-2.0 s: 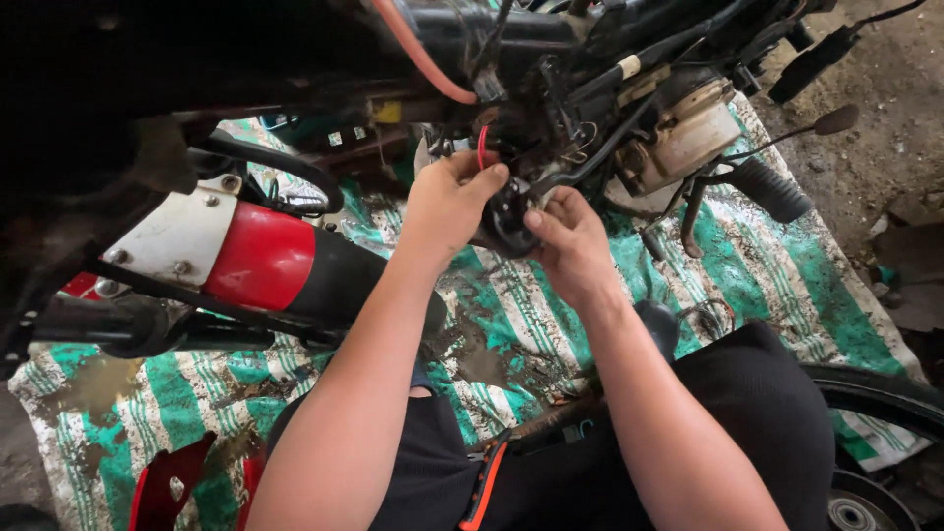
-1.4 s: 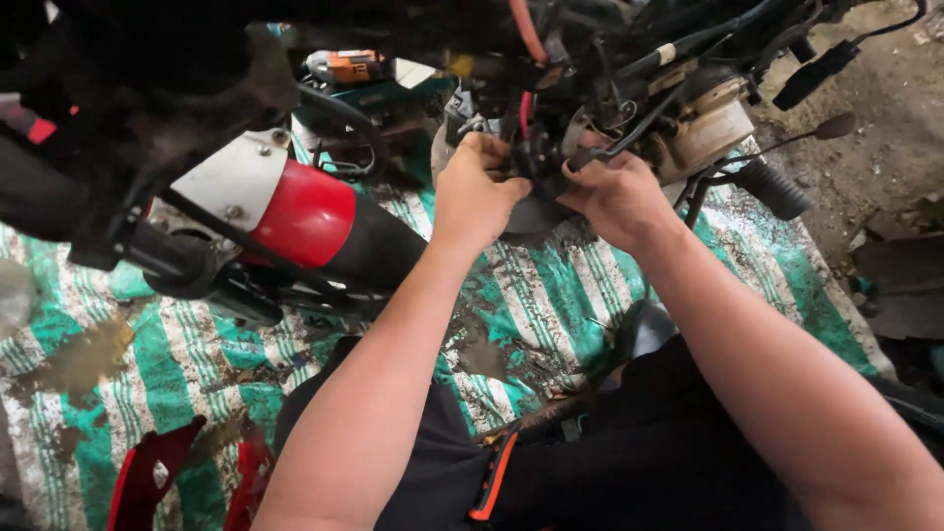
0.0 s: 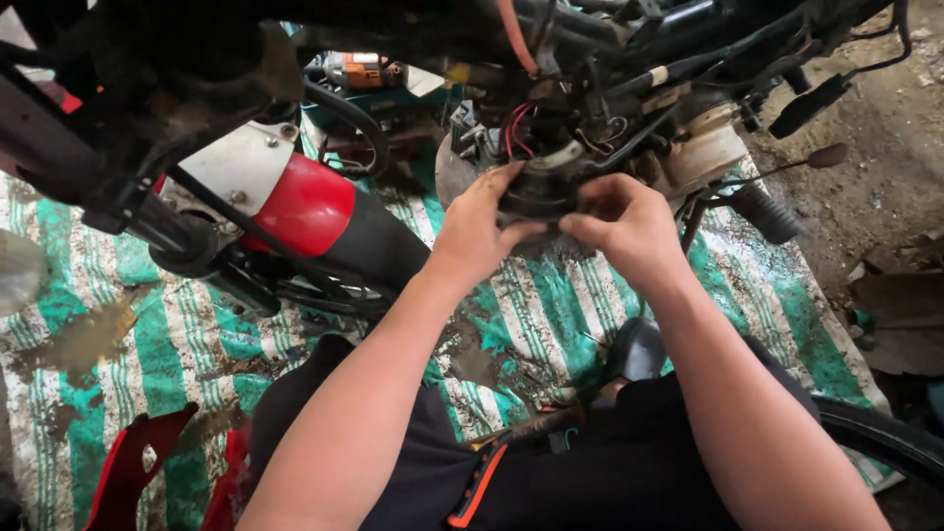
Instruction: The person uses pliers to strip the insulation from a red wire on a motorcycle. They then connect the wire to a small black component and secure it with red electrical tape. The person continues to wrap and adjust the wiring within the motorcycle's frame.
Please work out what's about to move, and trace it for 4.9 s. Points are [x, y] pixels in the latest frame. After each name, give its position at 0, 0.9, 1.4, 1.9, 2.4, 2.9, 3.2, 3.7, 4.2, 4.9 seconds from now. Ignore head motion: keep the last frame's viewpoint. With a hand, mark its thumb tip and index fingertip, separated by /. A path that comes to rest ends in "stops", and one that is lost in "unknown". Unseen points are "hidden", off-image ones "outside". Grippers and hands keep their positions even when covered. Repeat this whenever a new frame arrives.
round black horn with red face and red wires: [541, 192] [500, 201] [529, 177] [524, 163] [501, 153] [524, 148] [527, 151] [541, 163] [570, 154] [546, 163]
thick black rubber cable: [631, 143] [640, 145] [646, 149] [662, 147] [662, 143] [652, 142] stops
left hand: [544, 231]/[522, 163] [477, 232]/[494, 174] [534, 198]/[522, 176] [540, 174]/[529, 149] [504, 157]/[503, 150] [502, 154]/[525, 145] [511, 161]/[524, 140] [552, 175]/[526, 139] [568, 165]/[545, 140] [554, 184]/[535, 156]
right hand: [565, 223]/[587, 196] [594, 203]/[590, 179] [610, 198]/[608, 173] [614, 201]/[611, 184] [618, 209]/[622, 189] [607, 144]/[607, 124] [591, 139]/[587, 123] [617, 153]/[596, 162] [613, 186]/[608, 161] [570, 185]/[588, 145]

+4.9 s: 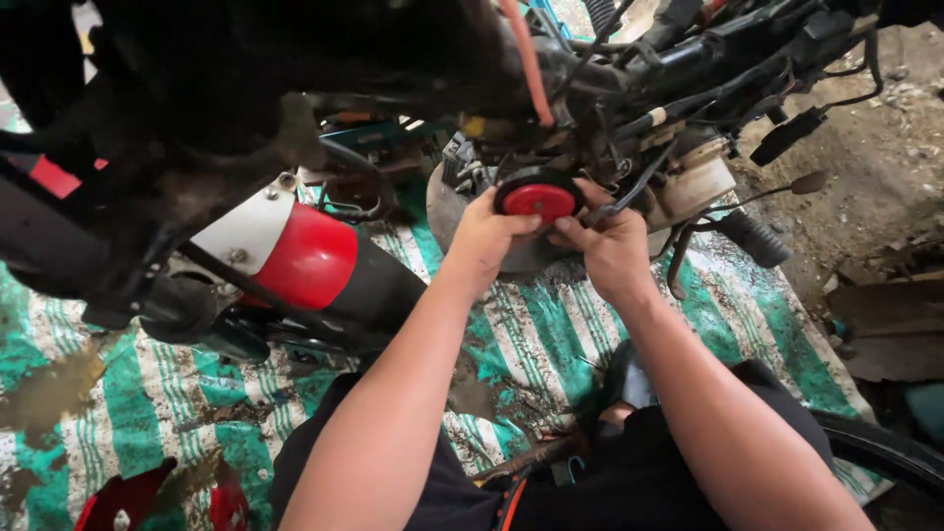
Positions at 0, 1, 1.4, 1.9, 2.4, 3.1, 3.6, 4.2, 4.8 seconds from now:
round black horn with red face and red wires: [538, 199] [549, 212] [566, 286] [583, 288] [590, 284] [578, 289] [588, 293] [565, 296] [554, 255]
left hand: [548, 221]/[526, 192] [560, 229]/[531, 201] [551, 179]/[553, 160] [560, 150]/[572, 154] [561, 155]/[572, 148] [575, 160]/[582, 149] [560, 151]/[573, 146] [554, 153]/[561, 143] [574, 155]/[577, 159]
right hand: [561, 220]/[578, 181] [556, 248]/[569, 203] [590, 291]/[566, 263] [621, 297]/[593, 266] [632, 295]/[605, 258] [611, 296]/[584, 268] [624, 300]/[595, 270] [601, 308]/[578, 284] [546, 288]/[533, 277]

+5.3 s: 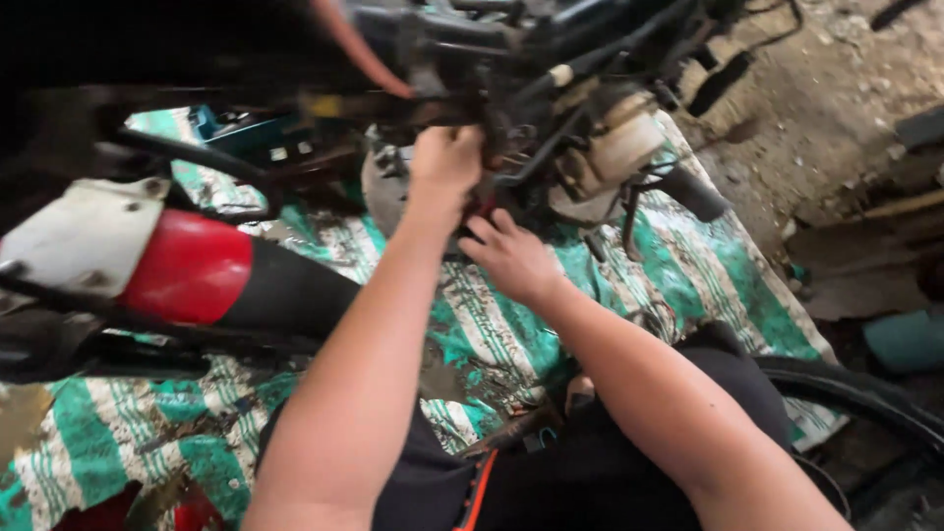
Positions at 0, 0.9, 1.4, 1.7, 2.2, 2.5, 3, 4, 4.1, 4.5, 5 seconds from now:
left hand: [471, 133]/[479, 146] [455, 127]/[468, 138] [457, 133]/[468, 145] [459, 127]/[463, 146] [448, 143]/[452, 171] [457, 153]/[452, 166] [471, 112]/[485, 117] [476, 115]/[487, 108] stops
right hand: [481, 245]/[470, 245] [525, 129]/[526, 122] [515, 137]/[509, 121] [516, 135]/[512, 117] [506, 146]/[499, 128] [512, 143]/[503, 123] [516, 114]/[514, 102] [523, 115]/[520, 107] [524, 116]/[520, 107] stops

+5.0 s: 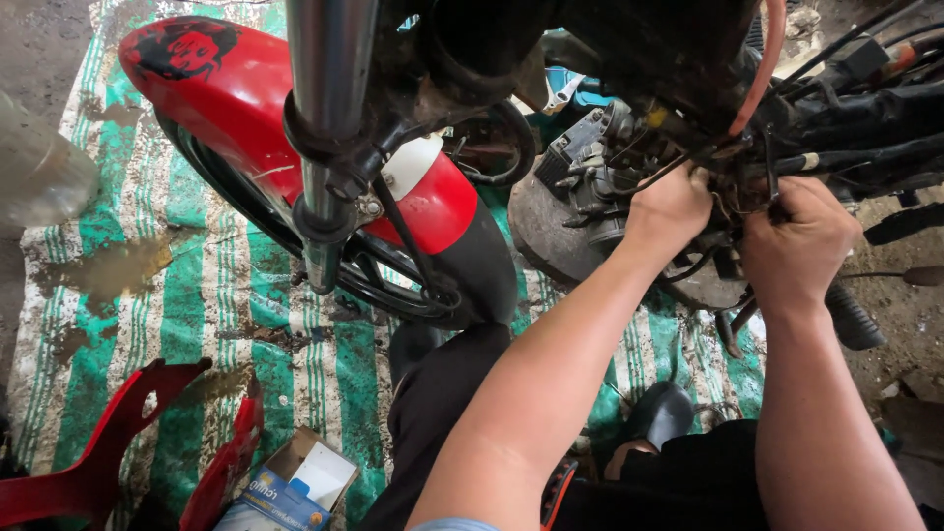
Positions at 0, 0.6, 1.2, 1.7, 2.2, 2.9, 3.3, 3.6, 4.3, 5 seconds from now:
left hand: [699, 177]/[699, 175] [701, 176]/[700, 172] [702, 180]/[700, 175] [690, 190]/[696, 183] [691, 197]/[701, 192] [691, 192]/[703, 185] [694, 188]/[707, 180] [691, 186]/[705, 180] [701, 176]/[697, 173] [690, 193]/[692, 196]
right hand: [761, 201]/[761, 182] [762, 196]/[764, 182] [762, 198]/[764, 181] [753, 197]/[759, 183] [763, 192]/[763, 181] [773, 197]/[766, 181] [769, 180]/[772, 191] [761, 178]/[767, 181] [763, 195]/[766, 181] [759, 193]/[765, 180]

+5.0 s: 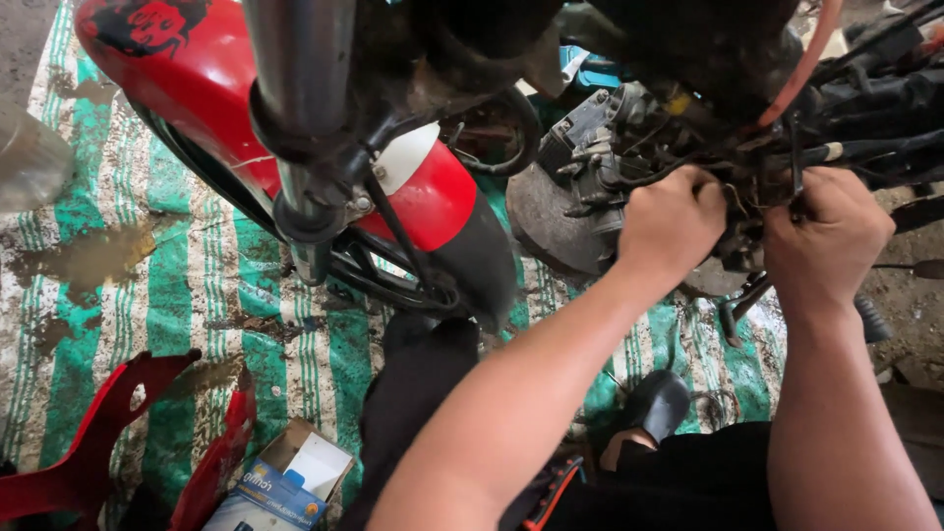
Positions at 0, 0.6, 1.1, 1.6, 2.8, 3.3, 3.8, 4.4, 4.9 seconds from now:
left hand: [707, 186]/[707, 188] [705, 207]/[718, 167] [706, 200]/[723, 175] [706, 201]/[719, 171] [691, 206]/[708, 183] [685, 212]/[698, 192] [686, 209]/[699, 190] [692, 208]/[701, 187] [689, 206]/[688, 188]
right hand: [780, 187]/[788, 173] [777, 191]/[785, 174] [784, 190]/[789, 177] [776, 185]/[788, 180] [767, 204]/[773, 184] [777, 205]/[790, 187] [770, 205]/[783, 185] [772, 208]/[791, 189] [767, 213]/[787, 193]

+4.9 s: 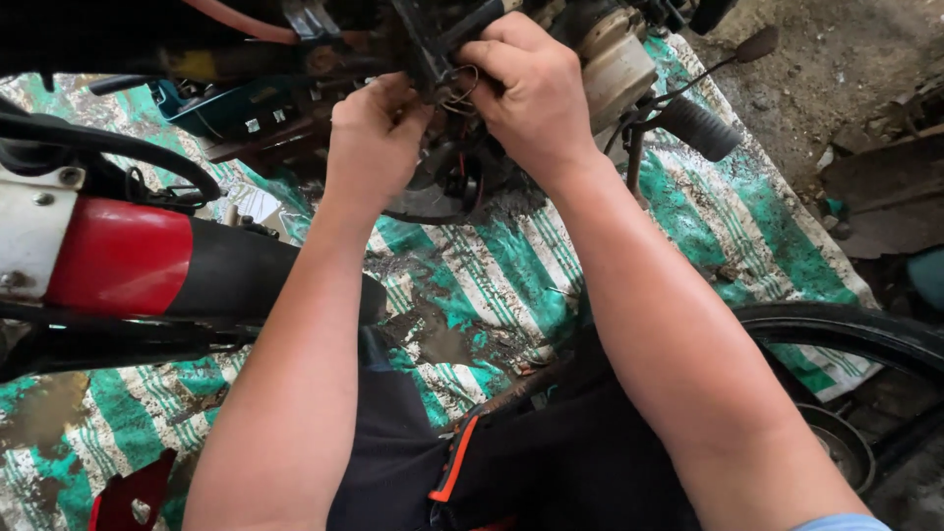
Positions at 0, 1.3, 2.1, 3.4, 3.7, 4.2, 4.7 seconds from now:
round black horn with red face and red wires: [462, 180] hidden hidden [470, 172] [466, 208] [422, 192] [451, 151]
left hand: [423, 110]/[416, 90] [413, 100]/[415, 82] [414, 110]/[428, 57] [403, 171]/[410, 185] [407, 185]/[411, 192] [402, 121]/[423, 122] [396, 90]/[420, 85]
right hand: [468, 79]/[457, 50] [483, 80]/[466, 56] [490, 45]/[483, 40] [452, 192]/[490, 160] [471, 215]/[483, 180] [452, 193]/[447, 175] [474, 128]/[449, 136]

